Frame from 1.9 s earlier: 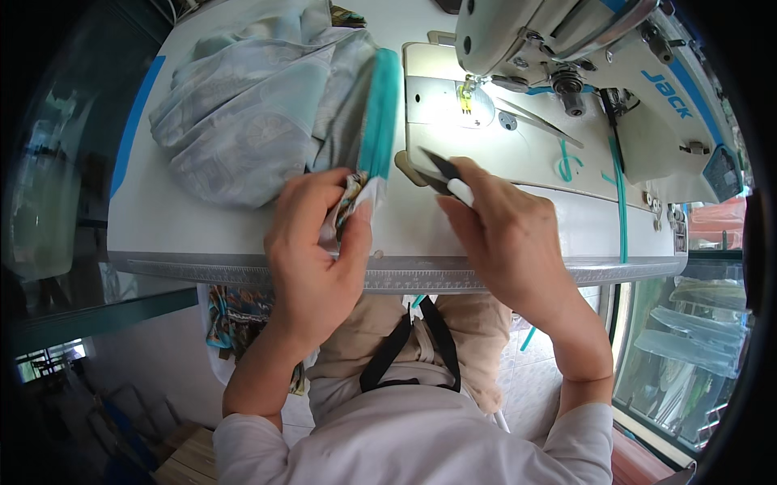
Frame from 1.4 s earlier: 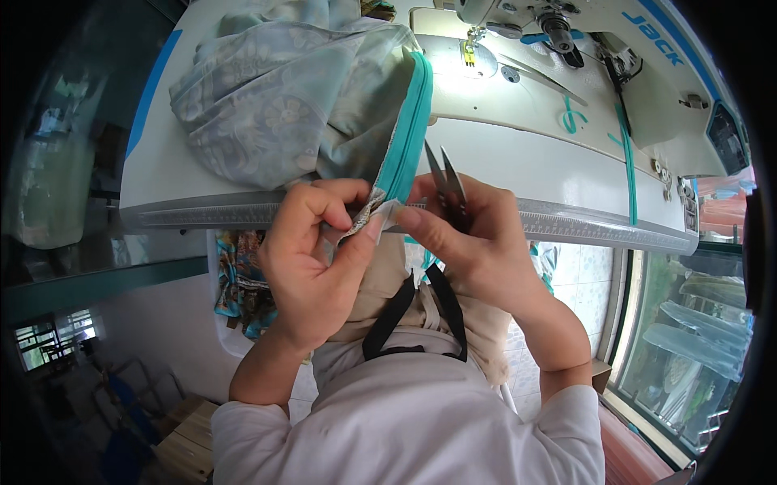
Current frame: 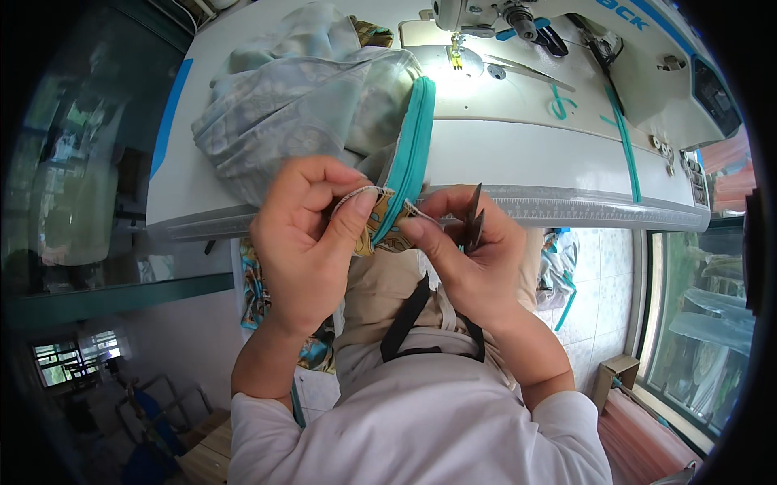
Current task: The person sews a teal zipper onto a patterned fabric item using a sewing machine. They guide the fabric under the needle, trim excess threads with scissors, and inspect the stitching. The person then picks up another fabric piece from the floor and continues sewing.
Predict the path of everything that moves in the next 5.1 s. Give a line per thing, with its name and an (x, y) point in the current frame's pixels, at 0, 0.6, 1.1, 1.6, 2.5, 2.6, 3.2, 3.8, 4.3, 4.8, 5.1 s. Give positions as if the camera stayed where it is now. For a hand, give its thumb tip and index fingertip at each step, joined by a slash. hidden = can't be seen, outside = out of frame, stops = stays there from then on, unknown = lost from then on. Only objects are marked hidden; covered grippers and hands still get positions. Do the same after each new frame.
patterned garment with teal zipper: (322, 119) (319, 128) (320, 127) (329, 124) (325, 129) (322, 130) (328, 121) (326, 122) (324, 122) (320, 132) (319, 134)
thread snips: (472, 224) (462, 200) (462, 201) (466, 195) (464, 183) (456, 199) (471, 167) (454, 216) (437, 188) (468, 142) (482, 144)
left hand: (371, 195)/(357, 172) (393, 224)/(385, 218) (391, 210)/(382, 225) (416, 225)/(406, 214) (385, 303)/(381, 290) (385, 296)/(381, 280) (399, 206)/(392, 202) (396, 206)/(396, 199) (395, 206)/(395, 202) (415, 225)/(414, 221) (412, 222)/(396, 205)
right hand: (404, 230)/(419, 210) (409, 216)/(417, 211) (413, 218)/(413, 217) (424, 212)/(416, 220) (414, 197)/(410, 210) (407, 210)/(408, 221) (430, 180)/(424, 177) (451, 228)/(450, 186) (444, 207)/(441, 173) (433, 153)/(430, 176) (440, 150)/(434, 172)

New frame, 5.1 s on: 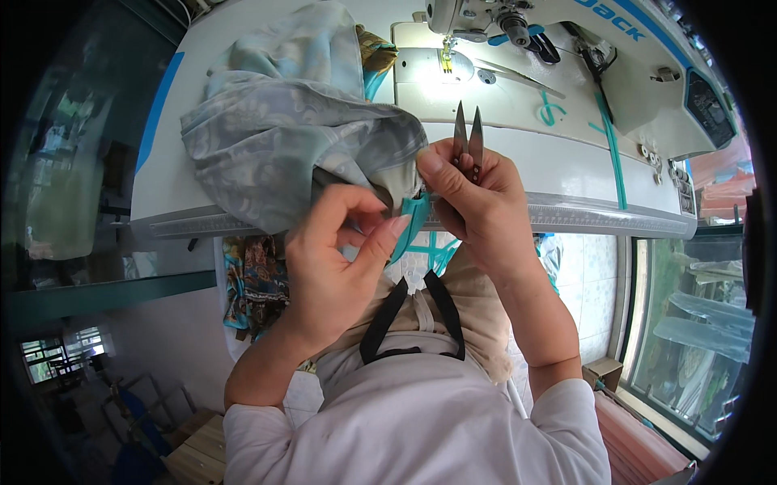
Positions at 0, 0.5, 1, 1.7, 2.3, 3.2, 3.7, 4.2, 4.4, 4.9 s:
patterned garment with teal zipper: (303, 133) (289, 185) (255, 123) (274, 98) (298, 99) (300, 95) (305, 86) stops
thread snips: (467, 148) (420, 185) (432, 145) (395, 43) (426, 84) (418, 129) (392, 153) stops
left hand: (394, 224)/(379, 207) (365, 151)/(349, 135) (304, 157)/(298, 168) (262, 118)/(267, 134) (303, 128)/(316, 130) (334, 165)/(347, 160) (344, 157)/(352, 160) (347, 162)/(355, 165) (349, 165)/(356, 166) (355, 162)/(360, 166)
right hand: (425, 153)/(418, 174) (367, 200)/(366, 176) (369, 166)/(375, 168) (350, 104)/(363, 110) (390, 117)/(403, 120) (369, 164)/(380, 175) (400, 188)/(388, 132) (398, 187)/(389, 135) (410, 187)/(388, 134) (412, 180)/(398, 136)

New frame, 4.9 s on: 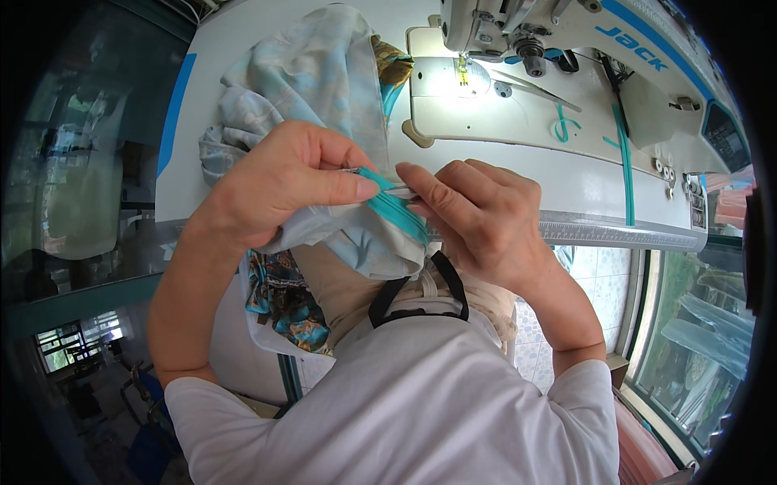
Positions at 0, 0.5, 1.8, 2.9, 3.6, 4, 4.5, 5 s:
patterned garment with teal zipper: (325, 121) (332, 122) (333, 121) (331, 149) (286, 97) (293, 120) (293, 146) (287, 146)
thread snips: (403, 193) (432, 179) (479, 177) (532, 119) (550, 123) stops
left hand: (372, 193)/(377, 191) (343, 176)/(345, 176) (350, 184)/(348, 172) (301, 97)/(287, 83) (291, 144)/(238, 91) (265, 221)/(265, 202) (250, 230)/(235, 206) (310, 220)/(335, 217)
right hand: (426, 201)/(413, 164) (390, 205)/(390, 198) (428, 190)/(437, 178) (519, 136)/(535, 109) (351, 140)/(353, 134) (462, 92)/(452, 96) (440, 141)/(445, 122) (354, 168)/(362, 161)

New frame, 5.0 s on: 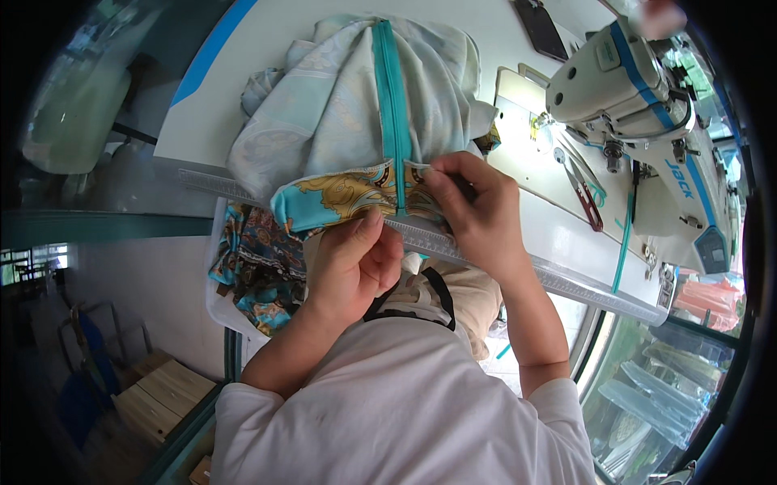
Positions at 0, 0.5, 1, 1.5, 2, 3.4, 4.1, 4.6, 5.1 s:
patterned garment with teal zipper: (364, 127) (390, 95) (433, 152) (416, 130) (417, 144) (417, 121) (420, 127) (409, 123) (409, 123)
left hand: (362, 213)/(385, 218) outside (463, 178)/(532, 91) (462, 174)/(450, 160) (434, 227)/(448, 207) (362, 176)/(407, 164) (446, 223)/(434, 216) (446, 232)/(417, 232) (431, 225)/(411, 210)
right hand: (428, 178)/(435, 174) (468, 219)/(473, 178) (472, 200)/(462, 209) (490, 184)/(463, 212) (478, 195)/(460, 207) (502, 197)/(462, 199) (518, 210)/(516, 185) (466, 212)/(469, 202) (464, 209)/(444, 210)

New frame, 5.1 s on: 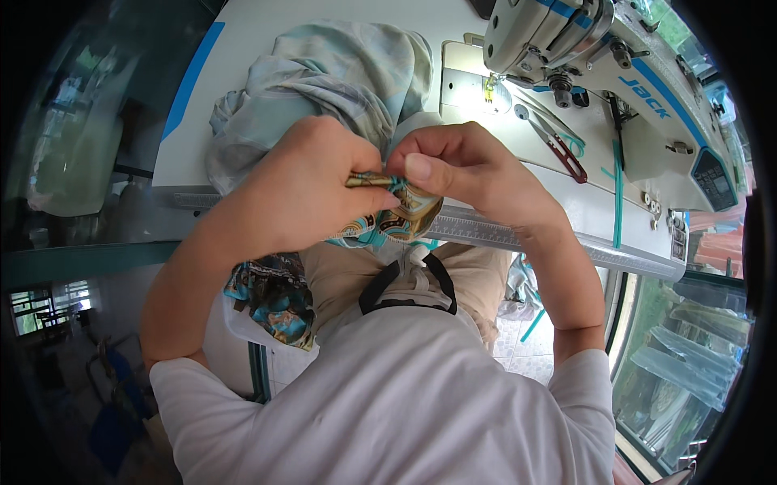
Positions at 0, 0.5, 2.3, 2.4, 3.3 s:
patterned garment with teal zipper: (334, 112) (344, 124) (147, 395) (149, 408) (396, 354)
left hand: (381, 200)/(358, 190) (362, 225)/(369, 198) unknown
right hand: (394, 174)/(386, 182) (408, 129)/(395, 140) (47, 350)/(48, 338) unknown

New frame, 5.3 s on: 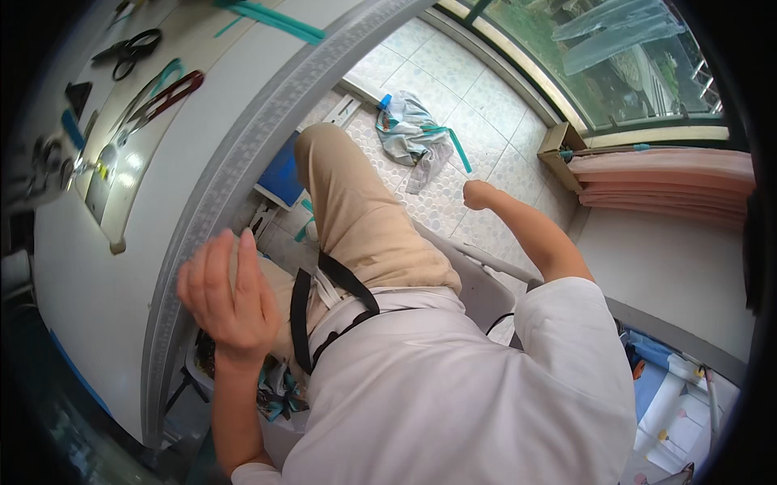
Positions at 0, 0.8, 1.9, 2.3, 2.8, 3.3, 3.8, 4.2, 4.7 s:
patterned garment with long loose zipper tail: (410, 133) (429, 97) (342, 209) (89, 338) (46, 290) (28, 215) (90, 232) (113, 254) (103, 234)
left hand: (241, 263)/(238, 231) (300, 72)/outside (417, 240)/(415, 193) (199, 306)/(167, 250) unknown
right hand: (471, 199)/(471, 200) (403, 143)/(401, 143) (389, 185)/(245, 231) unknown

